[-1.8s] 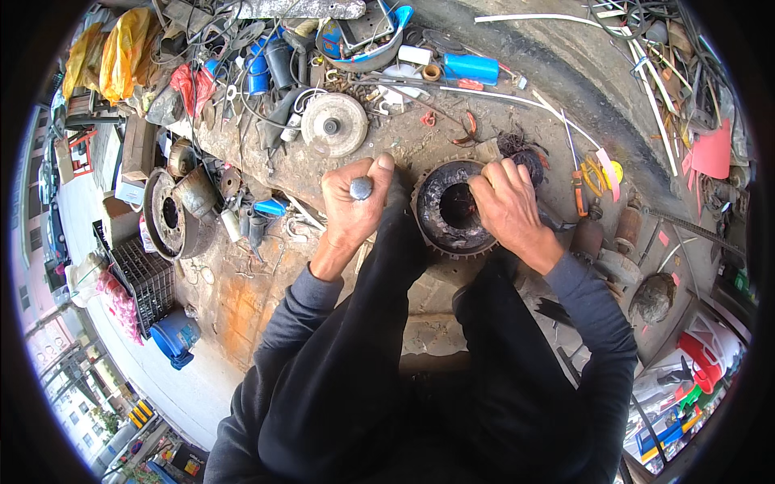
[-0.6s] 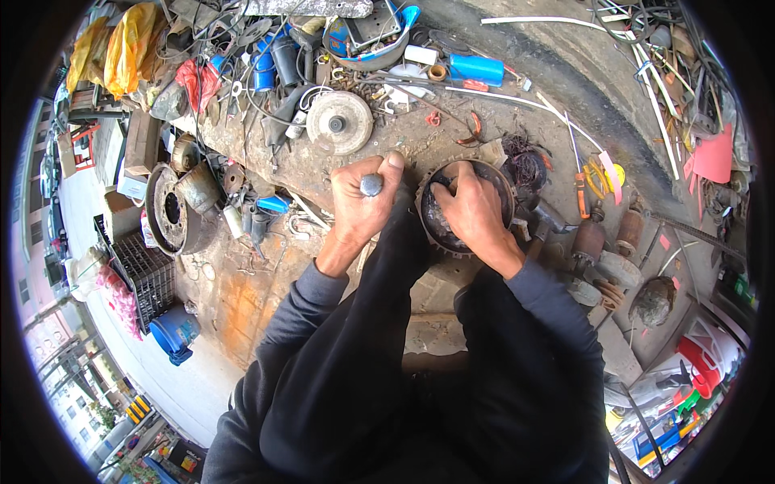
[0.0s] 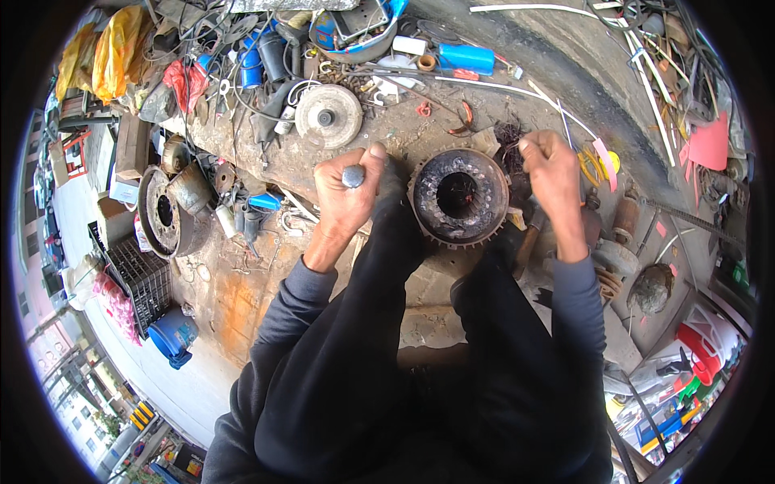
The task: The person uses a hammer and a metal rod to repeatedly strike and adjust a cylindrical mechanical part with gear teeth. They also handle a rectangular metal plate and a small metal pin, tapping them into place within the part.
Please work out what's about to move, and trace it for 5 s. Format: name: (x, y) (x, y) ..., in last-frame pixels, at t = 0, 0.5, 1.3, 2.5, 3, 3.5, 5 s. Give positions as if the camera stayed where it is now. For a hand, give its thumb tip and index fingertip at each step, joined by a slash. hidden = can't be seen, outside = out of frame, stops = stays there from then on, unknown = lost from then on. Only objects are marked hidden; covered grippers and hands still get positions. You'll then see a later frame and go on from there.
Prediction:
steel chisel rod: (352, 177) (355, 173) (394, 176) (476, 122) (491, 121) (495, 118) (479, 126)
hammer with wooden handle: (530, 236) (530, 236) (530, 236) (540, 217) (537, 225) (598, 202) (621, 104)
left hand: (378, 146)/(367, 187) (387, 144)/(379, 186) (418, 175)/(408, 177) (529, 88)/(515, 101) (537, 115)/(520, 114) stops
right hand: (521, 143)/(524, 141) (489, 204)/(496, 196) (521, 143)/(513, 152) (527, 229)/(546, 217) (519, 238)/(528, 232) (585, 223)/(579, 218) (593, 127)/(588, 124)

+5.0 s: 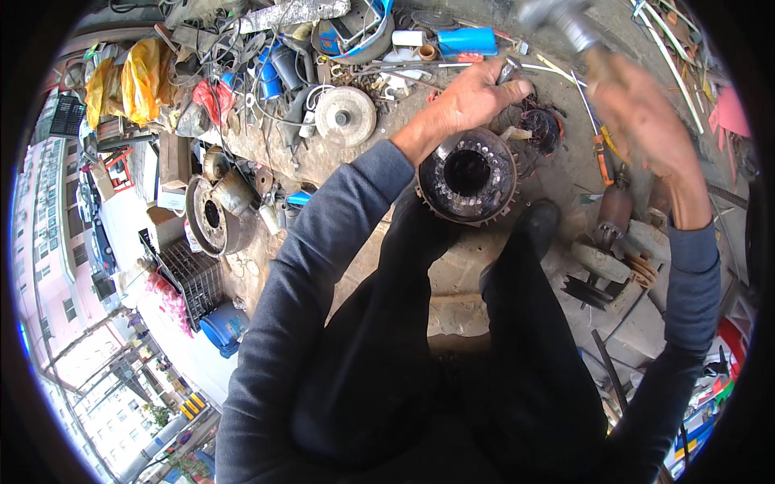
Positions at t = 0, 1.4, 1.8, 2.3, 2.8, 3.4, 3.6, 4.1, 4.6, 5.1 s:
steel chisel rod: (477, 109) (478, 109) (480, 108) (479, 105) (475, 106) (477, 116) (503, 141) (486, 194) (485, 197) (480, 198)
hammer with wooden handle: (593, 54) (574, 79) (574, 76) (590, 65) (586, 57) (605, 101) (614, 135) (607, 212) (607, 241) (606, 259)
left hand: (533, 87)/(515, 92) (529, 89)/(513, 93) (529, 90)/(514, 95) (525, 88)/(510, 88) (522, 87)/(506, 88) (531, 96)/(519, 102) (549, 147)/(531, 148) (532, 228)/(534, 215) (536, 233)/(536, 214) (536, 230)/(523, 222)
right hand: (587, 92)/(586, 89) (586, 103)/(586, 96) (575, 110)/(575, 106) (586, 95)/(584, 92) (575, 89)/(574, 86) (597, 128)/(594, 130) (604, 161)/(599, 157) (595, 237)/(591, 231) (582, 263)/(587, 257) (573, 266)/(580, 269)

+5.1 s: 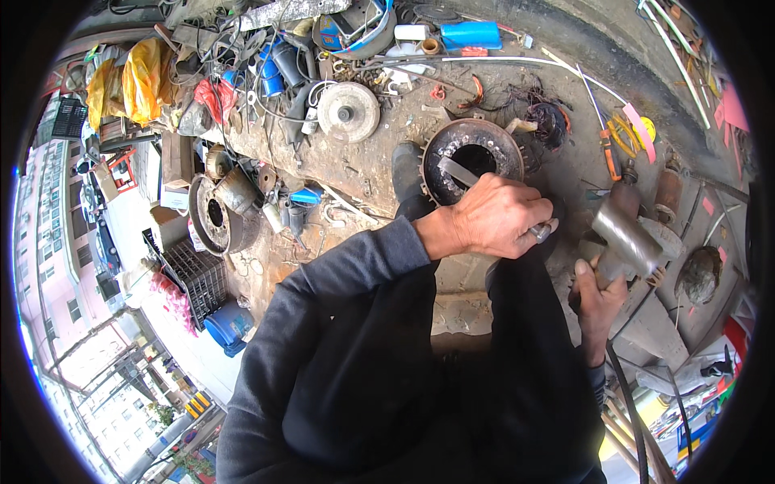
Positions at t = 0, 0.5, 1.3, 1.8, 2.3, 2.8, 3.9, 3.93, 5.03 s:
steel chisel rod: (487, 194) (485, 197) (487, 198) (486, 200) (484, 200) (480, 198) (353, 195) (356, 193) (348, 164)
hammer with wooden handle: (615, 257) (602, 319) (569, 285) (558, 274) (558, 276) (556, 276) (475, 187) (469, 187) (569, 190)
left hand: (544, 226)/(531, 219) (539, 233)/(524, 226) (528, 232)/(527, 222) (528, 232)/(524, 223) (525, 234)/(526, 223) (514, 237)/(518, 227) (375, 163)/(370, 195) (377, 164)/(372, 195) (365, 145)/(367, 166)
right hand: (581, 264)/(588, 267) (563, 286)/(566, 285) (549, 265)/(550, 262) (531, 272)/(537, 271) (551, 269)/(553, 277) (535, 271)/(543, 272) (490, 210)/(508, 203) (485, 209)/(504, 202) (554, 210)/(562, 227)

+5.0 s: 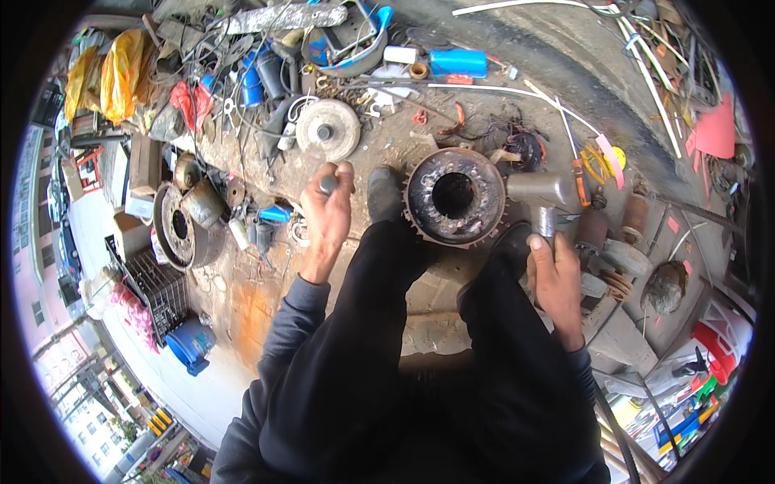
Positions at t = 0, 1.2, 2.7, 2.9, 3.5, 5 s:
finned cylindrical motor housing: (454, 196) (454, 196) (455, 197) (454, 196) (451, 224) (457, 240)
steel chisel rod: (328, 185) (384, 155) hidden hidden (391, 152) (391, 152)
hammer with wooden handle: (545, 218) (556, 244) (544, 221) stops
left hand: (348, 167)/(347, 188) (416, 118)/(416, 114) (423, 120)/(406, 123) (426, 126)/(416, 149) (413, 195)/(406, 185) (420, 241)/(406, 251)
right hand: (530, 236)/(536, 252) (526, 268)/(549, 245) (509, 138)/(504, 160) (507, 144)/(500, 154) (511, 216)/(511, 192) (460, 159)/(459, 151)

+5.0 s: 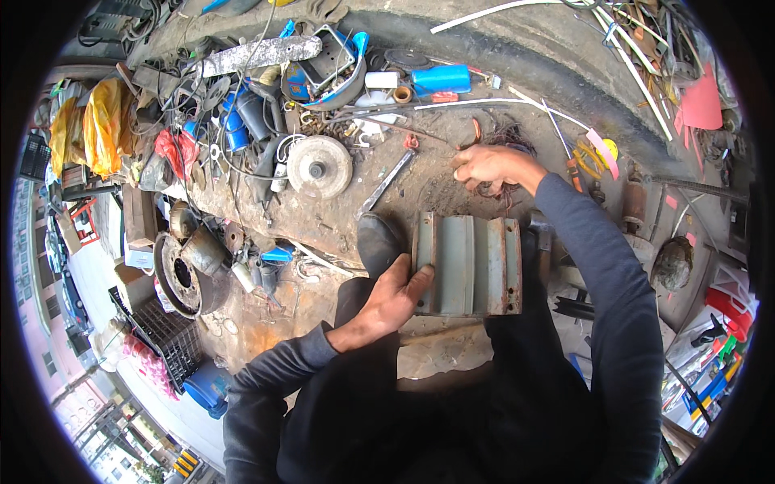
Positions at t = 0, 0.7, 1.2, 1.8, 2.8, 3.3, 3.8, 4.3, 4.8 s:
finned cylindrical motor housing: (466, 265) (462, 265) (463, 266) (465, 266) (426, 189) (439, 225) (442, 233) (448, 222) (463, 203)
hammer with wooden handle: (544, 248) (544, 248) (544, 248) (544, 248) (544, 248) (544, 248) (538, 258) (534, 262) (524, 273)
tangle of scrap copper wire: (487, 188) (488, 166) stops
left hand: (429, 269)/(416, 281) (424, 268)/(420, 270) (427, 268)/(418, 278) (425, 268)/(411, 280) (389, 229)/(381, 212) (408, 289)/(410, 274) (384, 277)/(393, 267) (428, 211)/(402, 191) (426, 214)/(415, 197)
right hand: (456, 178)/(453, 169) (429, 216)/(426, 217) (446, 183)/(448, 187) (515, 182)/(522, 174) (459, 200)/(482, 178) (475, 268)/(496, 247) (531, 260)/(538, 236) (535, 244)/(550, 230) (532, 233)/(550, 230)

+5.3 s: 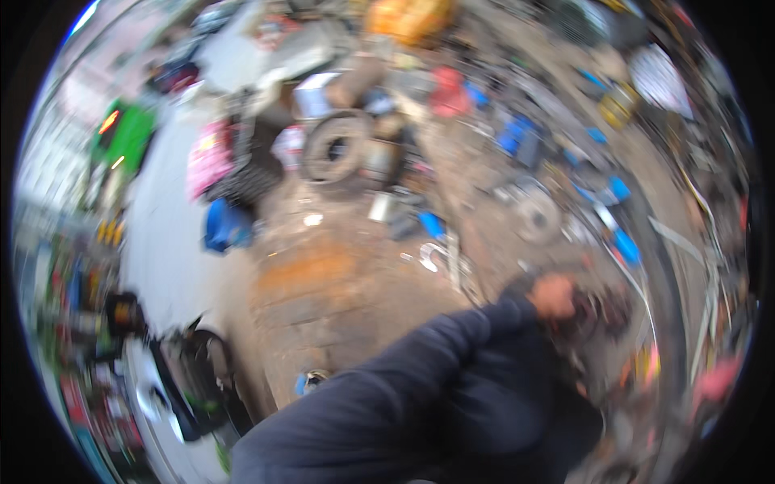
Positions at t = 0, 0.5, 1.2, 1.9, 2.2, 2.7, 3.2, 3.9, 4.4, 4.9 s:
hammer with wooden handle: (595, 368) (598, 359) (606, 348) (589, 362) (612, 364) (587, 356) (607, 354) (601, 327) (581, 329) (608, 316)
left hand: (564, 305)/(564, 295) (574, 309)/(572, 285) (577, 308)/(571, 287) (575, 309)/(570, 288) (576, 307)/(569, 288) (580, 303)/(571, 288) (591, 297)/(584, 282) (556, 284)/(555, 287) stops
right hand: (569, 379)/(574, 382) (578, 377)/(582, 383) (595, 374)/(599, 380) (588, 377)/(592, 383) (594, 380)/(599, 383) (584, 374)/(590, 382) (593, 376)/(592, 383) (589, 345)/(597, 347) (579, 347)/(588, 351) (605, 341)/(611, 348)

